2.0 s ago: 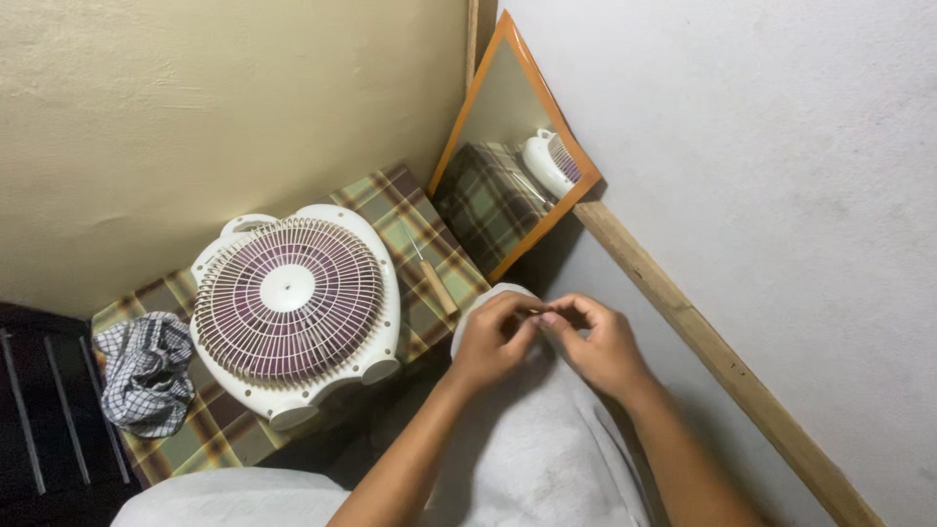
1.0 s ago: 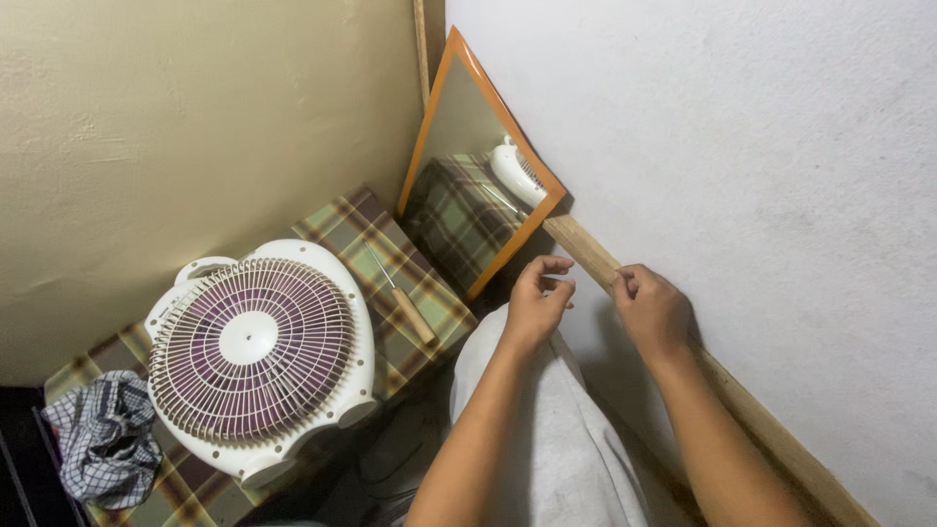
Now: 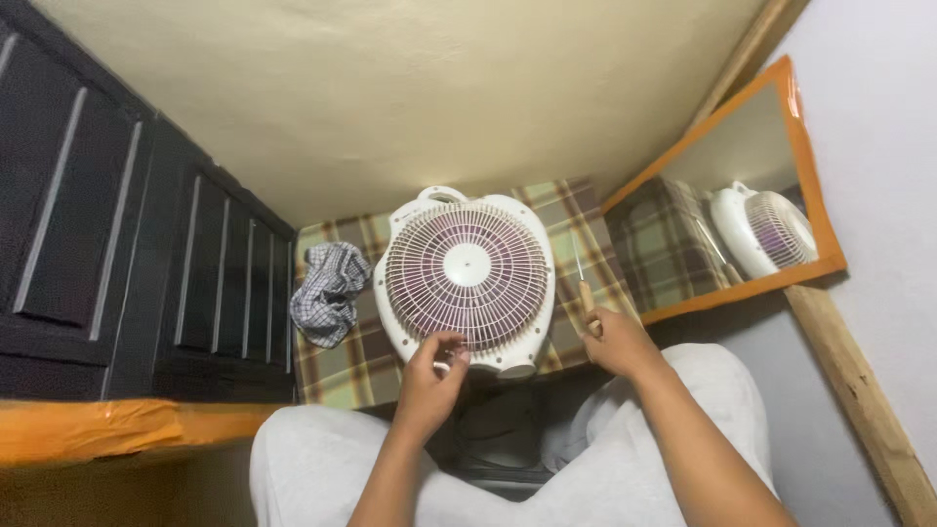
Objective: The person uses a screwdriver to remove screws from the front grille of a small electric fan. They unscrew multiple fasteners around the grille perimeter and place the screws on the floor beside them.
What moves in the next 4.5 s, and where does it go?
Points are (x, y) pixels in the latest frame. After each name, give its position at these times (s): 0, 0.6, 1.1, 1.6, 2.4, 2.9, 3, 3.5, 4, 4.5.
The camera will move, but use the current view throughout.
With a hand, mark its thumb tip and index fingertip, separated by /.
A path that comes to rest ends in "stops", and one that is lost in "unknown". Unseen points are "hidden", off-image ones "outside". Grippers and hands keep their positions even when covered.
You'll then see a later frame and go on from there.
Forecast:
screwdriver with wooden handle: (587, 297) (609, 273) (643, 271) (591, 306) (446, 352) (434, 353) (435, 355) (419, 366) (427, 357) (417, 358)
left hand: (464, 357)/(461, 342) (403, 326)/(395, 311) (440, 312)/(384, 285) (449, 323)/(382, 291) (453, 320)/(376, 297) (453, 322)/(376, 296) (452, 324)/(375, 297) (435, 394)/(420, 340) (433, 371)/(420, 346) (433, 367)/(415, 346)
right hand: (581, 335)/(587, 320) (609, 294)/(622, 286) (704, 277)/(694, 262) (648, 273)/(630, 269) (434, 367)/(442, 340) (432, 365)/(406, 320) (433, 369)/(405, 325) (418, 378)/(399, 343) (425, 367)/(400, 341) (412, 377)/(383, 342)

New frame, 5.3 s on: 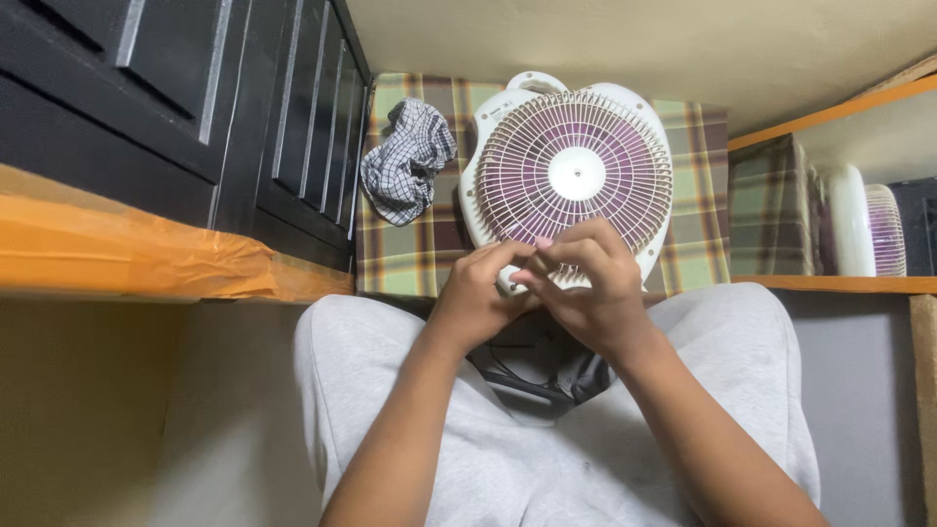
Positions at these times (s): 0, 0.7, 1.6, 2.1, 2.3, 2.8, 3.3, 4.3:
left hand: (551, 292)/(538, 257) (547, 290)/(536, 255) (537, 283)/(531, 250) (535, 282)/(533, 253) (538, 286)/(530, 252) (539, 283)/(528, 255) (529, 283)/(525, 251) (529, 285)/(526, 266)
right hand: (518, 272)/(539, 242) (525, 282)/(549, 250) (522, 269)/(546, 243) (538, 272)/(530, 233) (533, 269)/(532, 232) (521, 269)/(528, 235) (528, 281)/(518, 215) (530, 283)/(509, 221)

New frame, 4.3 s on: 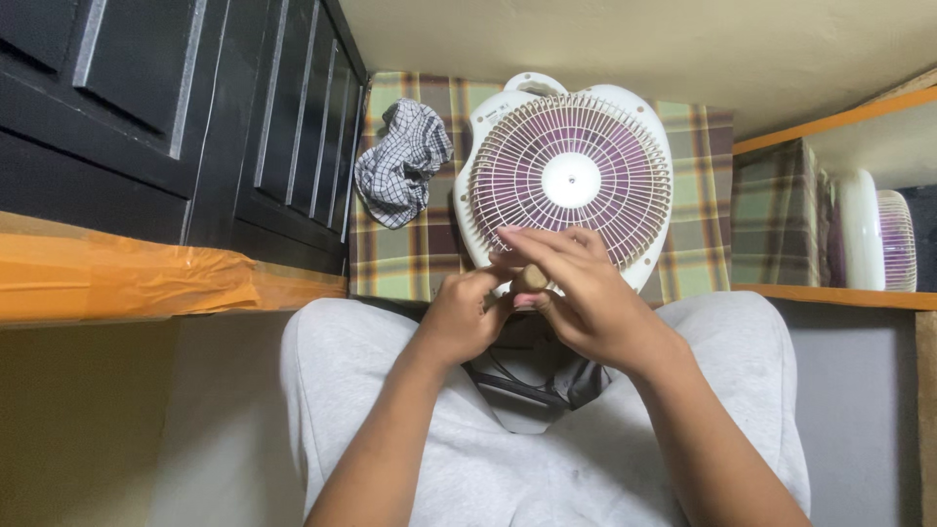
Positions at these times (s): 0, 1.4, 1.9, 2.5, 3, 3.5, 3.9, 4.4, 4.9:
left hand: (526, 293)/(524, 273) (543, 285)/(523, 262) (533, 295)/(536, 263) (521, 299)/(534, 272) (529, 296)/(523, 268) (527, 300)/(522, 265) (516, 303)/(532, 271) (530, 301)/(533, 272) (527, 303)/(523, 274)
right hand: (527, 294)/(506, 230) (524, 279)/(547, 237) (542, 294)/(523, 241) (545, 300)/(528, 267) (534, 293)/(519, 255) (509, 299)/(518, 258) (540, 293)/(529, 271) (542, 298)/(540, 238) (520, 298)/(531, 263)

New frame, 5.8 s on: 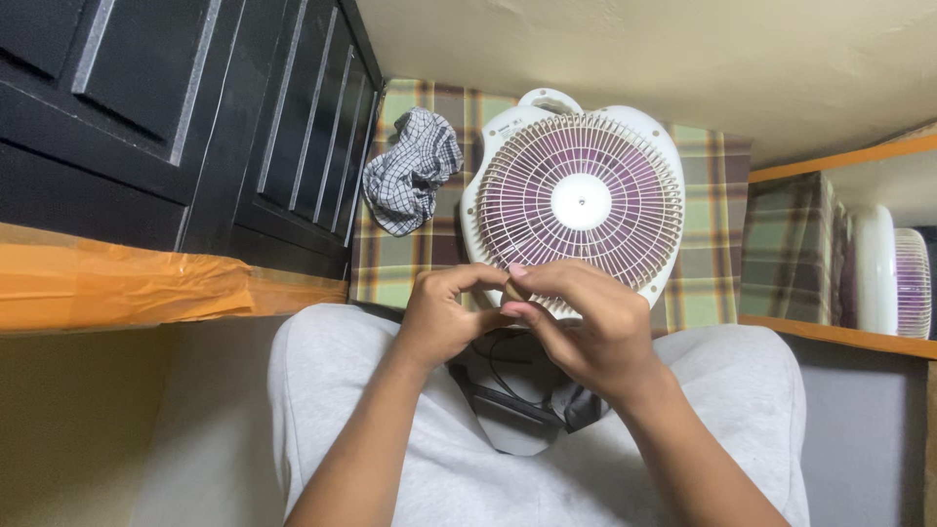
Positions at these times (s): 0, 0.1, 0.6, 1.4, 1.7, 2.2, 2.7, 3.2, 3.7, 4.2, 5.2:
screwdriver with wooden handle: (515, 291) (518, 295) (520, 294) (521, 299) (523, 302) (529, 297) (524, 301) (523, 290) (519, 292) (532, 290) (535, 290)
left hand: (523, 311)/(514, 282) (523, 314)/(515, 283) (535, 311)/(527, 279) (540, 316)/(535, 280) (531, 310)/(521, 288) (536, 311)/(524, 283) (539, 329)/(534, 291) (545, 314)/(522, 275) (541, 305)/(510, 284) (536, 306)/(530, 278) (558, 313)/(530, 282)
right hand: (510, 306)/(523, 277) (515, 309)/(520, 281) (516, 304)/(525, 275) (533, 305)/(513, 280) (531, 312)/(512, 285) (531, 312)/(527, 273) (549, 311)/(511, 284) (537, 306)/(503, 288) (529, 312)/(512, 282) (538, 302)/(544, 269) (543, 294)/(559, 277)

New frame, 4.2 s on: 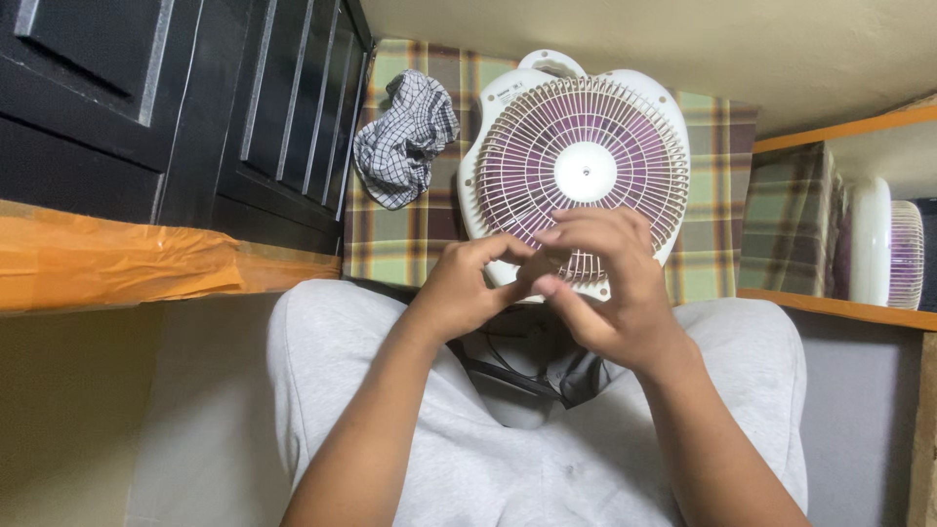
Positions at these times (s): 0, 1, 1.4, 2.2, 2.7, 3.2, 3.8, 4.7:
left hand: (542, 285)/(535, 255) (564, 292)/(535, 259) (550, 285)/(545, 258) (555, 288)/(524, 265) (548, 290)/(537, 260) (545, 289)/(531, 261) (546, 293)/(528, 265) (496, 303)/(505, 248)
right hand: (546, 280)/(554, 245) (551, 272)/(570, 254) (571, 283)/(580, 255) (551, 289)/(566, 267) (548, 300)/(564, 261) (553, 274)/(561, 253) (521, 295)/(553, 255) (540, 278)/(576, 246)

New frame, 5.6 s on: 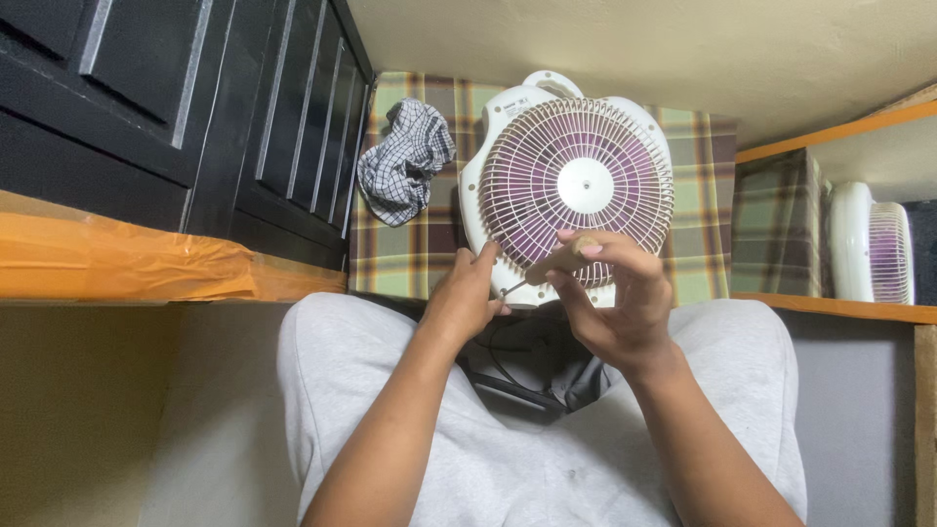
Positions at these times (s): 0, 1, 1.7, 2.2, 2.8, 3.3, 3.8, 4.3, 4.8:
screwdriver with wooden handle: (550, 266) (545, 267) (545, 270) (561, 266) (650, 251) (715, 282) (715, 242) (672, 261) (654, 259)
small metal screw: hidden hidden hidden hidden hidden hidden (565, 293) (581, 302) (580, 307)
left hand: (506, 311)/(496, 247) (505, 312)/(495, 244) (505, 315)/(497, 245) (507, 314)/(494, 249) (526, 294)/(520, 266) (547, 296)/(543, 283) (565, 296)/(560, 282) (580, 307)/(573, 292) (571, 311)/(576, 298)
right hand: (547, 275)/(585, 247) (541, 280)/(572, 249) (564, 271)/(567, 253) (587, 269)/(600, 248) (709, 245)/(756, 232) (784, 282)/(834, 274) (775, 279)/(780, 289) (691, 290)/(683, 289) (663, 291)/(681, 291)

